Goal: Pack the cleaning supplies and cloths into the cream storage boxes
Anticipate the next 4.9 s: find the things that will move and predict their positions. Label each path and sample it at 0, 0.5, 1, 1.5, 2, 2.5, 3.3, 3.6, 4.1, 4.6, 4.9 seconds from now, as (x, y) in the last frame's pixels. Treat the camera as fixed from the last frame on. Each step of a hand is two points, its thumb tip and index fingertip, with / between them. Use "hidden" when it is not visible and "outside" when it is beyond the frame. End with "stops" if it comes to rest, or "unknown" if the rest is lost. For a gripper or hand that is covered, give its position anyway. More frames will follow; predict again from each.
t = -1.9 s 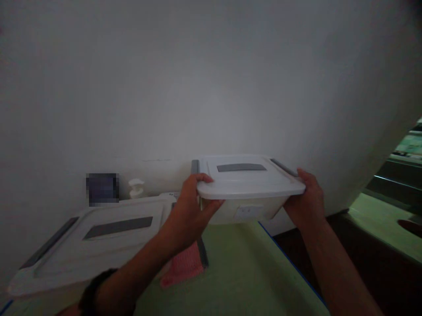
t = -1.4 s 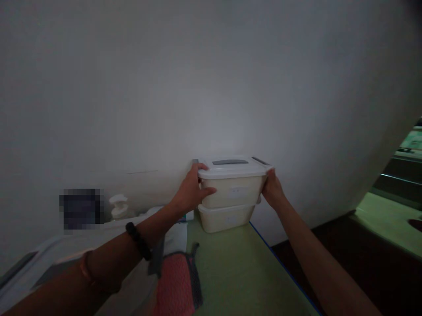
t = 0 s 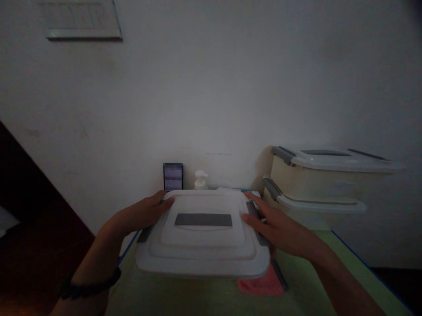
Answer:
cream storage box with grey latches: (203, 263) (231, 268) (232, 269) (224, 272) stops
white lid with grey handle: (204, 226) (229, 223) (230, 224) (226, 224) (226, 224) (226, 224) (226, 224) (225, 229) (251, 214) (271, 225) (319, 250)
left hand: (178, 196)/(176, 199) (196, 199)/(197, 201) (188, 201)/(195, 200) (209, 210)/(210, 194) (209, 210)/(208, 194) (210, 211)/(208, 195) (209, 216)/(204, 193) (209, 218)/(204, 193) (190, 180)/(196, 169) (206, 201)/(211, 189) (199, 215)/(197, 195)
right hand: (245, 213)/(246, 193) (265, 208)/(260, 197) (266, 206)/(259, 196) (266, 208)/(260, 197) (268, 211)/(258, 199) (284, 224)/(267, 213) (230, 230)/(221, 214) (217, 226)/(229, 220) (247, 207)/(262, 213) (270, 214)/(283, 222) (315, 240)/(331, 246)

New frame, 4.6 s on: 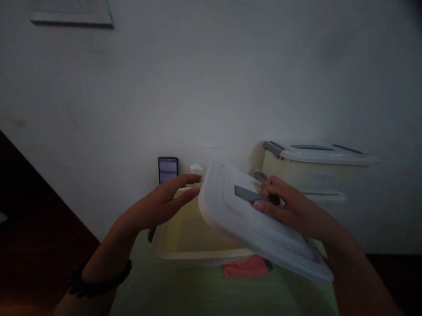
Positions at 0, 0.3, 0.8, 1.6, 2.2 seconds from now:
cream storage box with grey latches: (198, 235) (198, 235) (198, 235) (210, 231) (202, 192)
white lid with grey handle: (257, 211) (298, 231) (333, 271) (308, 266) (308, 266)
left hand: (198, 191)/(203, 180) (192, 205)/(190, 187) (190, 207)/(189, 187) (179, 194)/(183, 192) unknown
right hand: (256, 201)/(269, 209) (295, 223)/(309, 229) (337, 269)/(337, 266) (280, 224)/(272, 223) (251, 178)/(247, 166)

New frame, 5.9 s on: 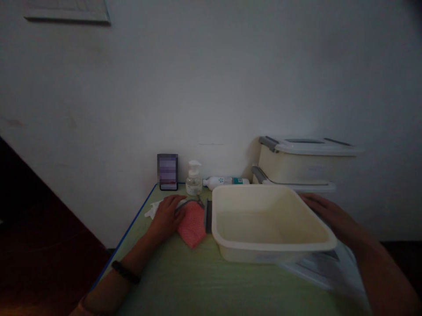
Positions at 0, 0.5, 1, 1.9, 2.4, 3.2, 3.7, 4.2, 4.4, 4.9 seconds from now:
pink cloth with checkered trim: (192, 222) (192, 218) (189, 173) (198, 192) (230, 187) (218, 162) (219, 184) (231, 180) (217, 173) (230, 159)
left hand: (184, 208)/(187, 200) (191, 200)/(193, 201) (174, 156)/(171, 154) (179, 152)/(180, 153) (185, 151)/(183, 155) (190, 162)/(182, 151) unknown

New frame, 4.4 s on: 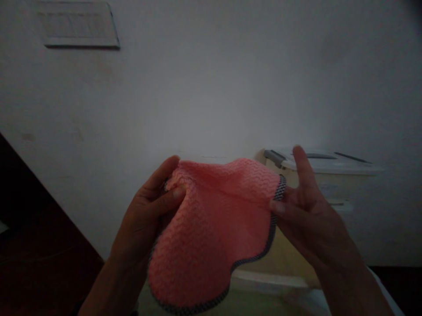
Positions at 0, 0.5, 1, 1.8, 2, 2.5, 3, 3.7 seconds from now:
pink cloth with checkered trim: (214, 224) (230, 199) (239, 196) (237, 199) (236, 196) (240, 210) (242, 213) (245, 208)
left hand: (185, 186)/(173, 160) (175, 183)/(165, 162) (182, 185)/(180, 170) (179, 189)/(179, 172) (179, 185)/(180, 175) (178, 171)/(183, 176) (184, 175)/(186, 174) (177, 174)/(179, 179)
right hand: (272, 197)/(295, 148) (290, 180)/(314, 145) (308, 175)/(316, 153) (298, 184)/(302, 161) (300, 181)/(295, 171) (297, 174)/(292, 186) (281, 185)/(274, 178) (296, 185)/(285, 183)

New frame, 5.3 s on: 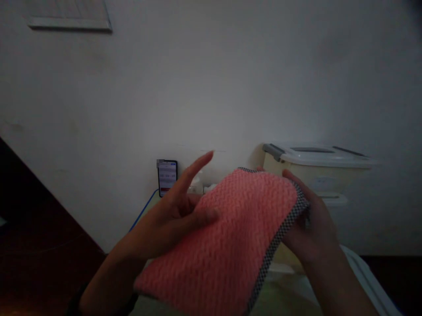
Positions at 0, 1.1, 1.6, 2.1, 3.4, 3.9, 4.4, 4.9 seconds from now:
pink cloth with checkered trim: (228, 241) (235, 212) (232, 210) (229, 206) (222, 211) (234, 209) (234, 218) (234, 206)
left hand: (218, 210)/(209, 164) (214, 201)/(211, 181) (211, 198)/(209, 183) (209, 198)/(205, 200) (200, 175)/(192, 182) (208, 184)/(204, 190) (205, 189)/(200, 163) (204, 193)/(200, 160)
right hand: (287, 170)/(254, 177) (257, 198)/(254, 177) (250, 204)/(245, 177) (254, 199)/(252, 192) (246, 197)/(245, 194) (256, 200)/(259, 193) (261, 201)/(266, 202) (250, 200)/(257, 190)

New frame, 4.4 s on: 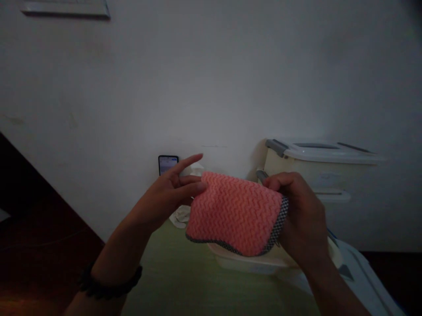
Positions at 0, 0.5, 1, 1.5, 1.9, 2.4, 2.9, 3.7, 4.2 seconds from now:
pink cloth with checkered trim: (236, 213) (236, 201) (231, 199) (225, 201) (229, 194) (232, 199) (233, 194) (241, 199) (231, 192)
left hand: (207, 184)/(202, 158) (206, 188)/(202, 155) (207, 181)/(205, 166) (200, 183)/(197, 172) (200, 184)/(197, 174) (207, 188)/(205, 179) (207, 184)/(205, 179) (217, 188)/(209, 191) (197, 173)/(193, 175)
right hand: (263, 197)/(270, 197) (252, 195)/(260, 185) (259, 192)/(258, 186) (258, 191)/(254, 190) (271, 181)/(260, 172) (262, 188)/(258, 168) (260, 189)/(257, 165) (267, 182)/(262, 167) (260, 186)/(261, 160)

